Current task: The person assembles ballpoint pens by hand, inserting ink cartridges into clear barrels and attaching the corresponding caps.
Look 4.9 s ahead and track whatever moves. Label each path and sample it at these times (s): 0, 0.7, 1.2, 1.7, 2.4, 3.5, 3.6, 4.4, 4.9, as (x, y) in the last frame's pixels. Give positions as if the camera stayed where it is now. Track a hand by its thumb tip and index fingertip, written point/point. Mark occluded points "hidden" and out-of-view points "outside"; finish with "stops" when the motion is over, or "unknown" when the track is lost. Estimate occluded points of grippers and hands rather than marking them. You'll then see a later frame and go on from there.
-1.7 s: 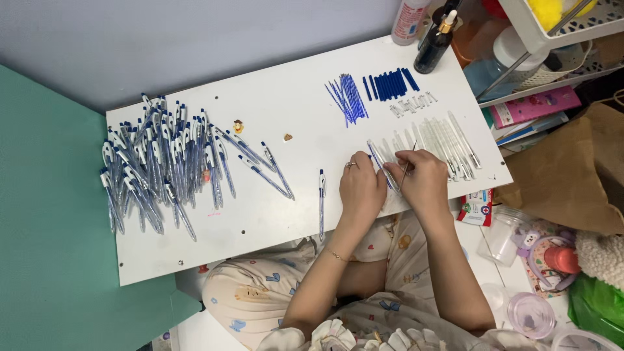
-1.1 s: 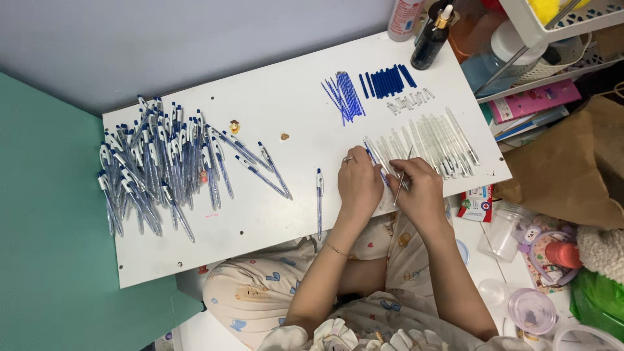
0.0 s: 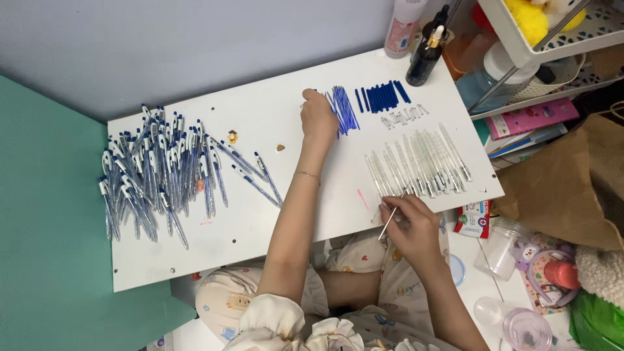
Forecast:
thin metal pick tool: (390, 218) (413, 224) (428, 208) (455, 243) (464, 244) (354, 196) (353, 200) (370, 179) (338, 199)
clear pen with white clip: (304, 225) (304, 225) (304, 225) (304, 225) hidden (252, 240) (262, 244) (287, 200) (285, 215)
dark blue pen plunger: hidden hidden (347, 160) (356, 101) (358, 97) (345, 122) stops
left hand: (323, 112)/(317, 102) (344, 104)/(331, 96) (351, 154)/(359, 150) (355, 104)/(358, 108) (342, 100)/(347, 95) (289, 220)/(293, 211) (296, 225)/(302, 217) (301, 191)/(302, 180) (290, 201)/(296, 193)
right hand: (382, 207)/(382, 200) (405, 209)/(405, 204) (416, 200)/(396, 188) (434, 226)/(418, 221) (447, 228)/(430, 224) (332, 191)/(331, 191) (333, 197)/(333, 197) (353, 165)/(347, 159) (331, 198)/(325, 191)

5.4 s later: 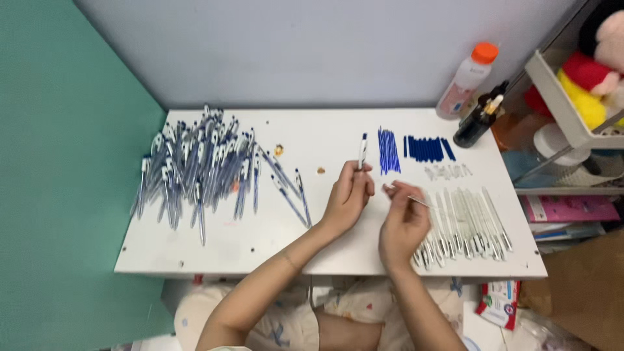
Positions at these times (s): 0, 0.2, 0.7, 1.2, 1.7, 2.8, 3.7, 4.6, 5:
thin metal pick tool: (411, 198) (416, 152) (388, 162) (415, 176) (438, 171) (445, 145) (539, 155) (432, 179) (431, 170)
clear pen with white clip: (361, 166) (357, 143) (350, 148) (356, 150) (361, 166) (364, 170) (532, 142) (429, 174) hidden
dark blue pen plunger: hidden hidden hidden hidden (407, 149) (430, 138) hidden hidden hidden
blue ink refill: hidden hidden hidden hidden hidden hidden (390, 175) (392, 183) (378, 167)
small metal spring: hidden hidden hidden hidden hidden hidden (401, 160) (403, 164) (424, 169)
left hand: (362, 172)/(370, 171) (357, 150)/(372, 145) (351, 154)/(363, 152) (355, 159)/(364, 160) (358, 170)/(367, 172) (352, 155)/(348, 147) (380, 185)/(386, 194) (386, 192)/(392, 198) (372, 175)/(375, 177)
right hand: (406, 188)/(397, 184) (404, 140)/(390, 138) (366, 146)/(361, 149) (405, 155)/(398, 142) (432, 137)/(427, 142) (430, 130)/(430, 130) (548, 127)/(527, 129) (403, 166)/(403, 168) (426, 178)/(429, 178)

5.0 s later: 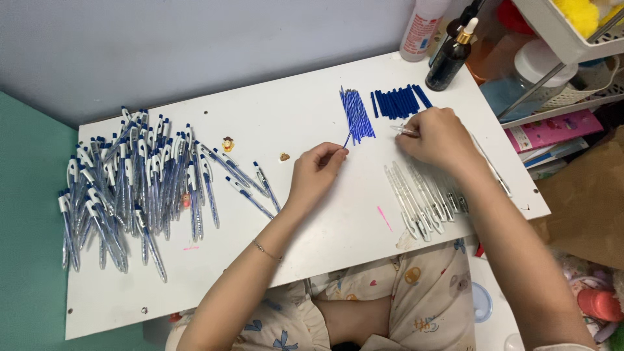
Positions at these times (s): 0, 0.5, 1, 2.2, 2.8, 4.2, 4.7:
thin metal pick tool: (408, 131) (446, 159) (435, 190) (360, 193) (380, 204) (377, 211) (354, 214)
clear pen with white clip: (266, 186) (266, 186) (266, 186) (288, 171) (315, 161) (332, 179) (306, 156)
blue ink refill: (347, 140) (330, 137) (340, 112) hidden hidden hidden hidden
left hand: (342, 152)/(346, 153) (333, 150)/(332, 151) (344, 125)/(339, 122) (285, 174)/(293, 171) (322, 169)/(319, 163) (339, 189)/(338, 176) (314, 164)/(309, 152)
right hand: (404, 141)/(407, 140) (439, 164)/(435, 148) (426, 183)/(435, 161) (341, 193)/(339, 179) (357, 195)/(350, 191) (355, 196)/(347, 196) (339, 196)/(337, 190)

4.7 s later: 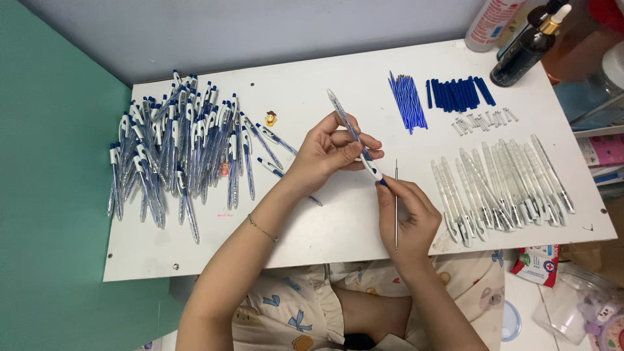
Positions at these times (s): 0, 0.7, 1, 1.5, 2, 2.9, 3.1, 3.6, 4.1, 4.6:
thin metal pick tool: (397, 205) (402, 206) (401, 207) (485, 155) (444, 123) (415, 143) (404, 134) (393, 170) (447, 180) (422, 212)
clear pen with white clip: (355, 137) (234, 80) (322, 102) (296, 90) (313, 98) (284, 103) (299, 100) (354, 134) (349, 127) (347, 127)
dark blue pen plunger: (384, 182) (379, 173) (379, 174) (459, 136) (467, 87) hidden hidden hidden hidden hidden
blue ink refill: hidden (347, 137) (351, 138) (336, 124) (346, 134) (408, 123) (399, 108) (386, 108) stops
small metal spring: hidden hidden hidden hidden hidden hidden hidden (371, 154) (399, 201) (406, 204)
left hand: (363, 145)/(358, 133) (242, 79)/(241, 71) (344, 121)/(345, 116) (323, 102)/(323, 100) (336, 113)/(336, 110) (308, 100)/(310, 100) (327, 109)/(320, 104) (371, 152)/(367, 153) (358, 143)/(361, 142) (353, 141)/(357, 142)
right hand: (384, 183)/(382, 176) (387, 188)/(386, 183) (385, 185)/(384, 183) (467, 147)/(472, 150) (448, 105)/(458, 104) (418, 126)/(418, 127) (408, 116)/(412, 114) (377, 161)/(374, 154) (420, 164)/(415, 157) (408, 218)/(410, 211)

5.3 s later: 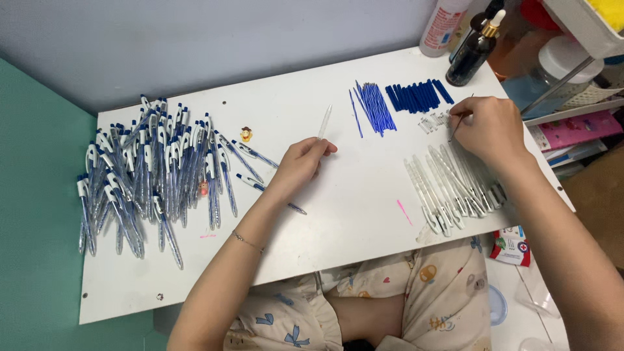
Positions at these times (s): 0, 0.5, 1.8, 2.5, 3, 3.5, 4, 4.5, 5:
thin metal pick tool: (460, 119) (399, 202) (442, 218) (401, 200) (396, 190) (391, 187) stops
clear pen with white clip: (322, 135) (343, 159) (416, 194) stops
clear pen with white clip: (265, 190) (265, 190) (309, 182) (337, 191) (320, 177) (322, 183) (324, 185) (324, 188) (319, 190)
left hand: (323, 144)/(335, 155) (360, 168)/(367, 160) (325, 186)/(324, 185) (324, 144)/(328, 142) (309, 132)/(316, 132) (317, 140)/(328, 140) (323, 143)/(333, 141) stops
right hand: (462, 118)/(452, 115) (372, 195)/(377, 162) (419, 211)/(429, 200) (384, 192)/(367, 182) (376, 187)/(364, 189) (369, 189)/(361, 189) stops

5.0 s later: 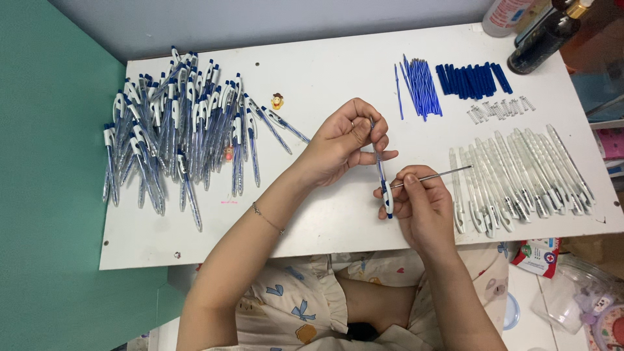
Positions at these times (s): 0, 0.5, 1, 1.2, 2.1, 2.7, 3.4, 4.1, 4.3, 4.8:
thin metal pick tool: (431, 176) (436, 179) (433, 175) (431, 176) (432, 176) (432, 173) (428, 172) (415, 213) stops
clear pen with white clip: (381, 171) (378, 164) (382, 168) (382, 171) (385, 171) (387, 171) (384, 171) (370, 138) (364, 136) (361, 141)
left hand: (372, 119)/(383, 119) (361, 110)/(370, 110) (369, 119)/(381, 119) (372, 119)/(383, 120) (374, 120)/(386, 121) (374, 122)/(386, 122) (375, 123)/(386, 124) (348, 98)/(350, 96) (334, 92)/(337, 87) (343, 102)/(325, 88)
right hand: (407, 178)/(399, 176) (429, 176)/(408, 178) (421, 175)/(403, 177) (416, 175)/(401, 181) (425, 175)/(408, 182) (421, 175)/(405, 181) (416, 174)/(402, 182) (390, 184)/(387, 181) (394, 183)/(384, 186) (384, 190)/(387, 182)

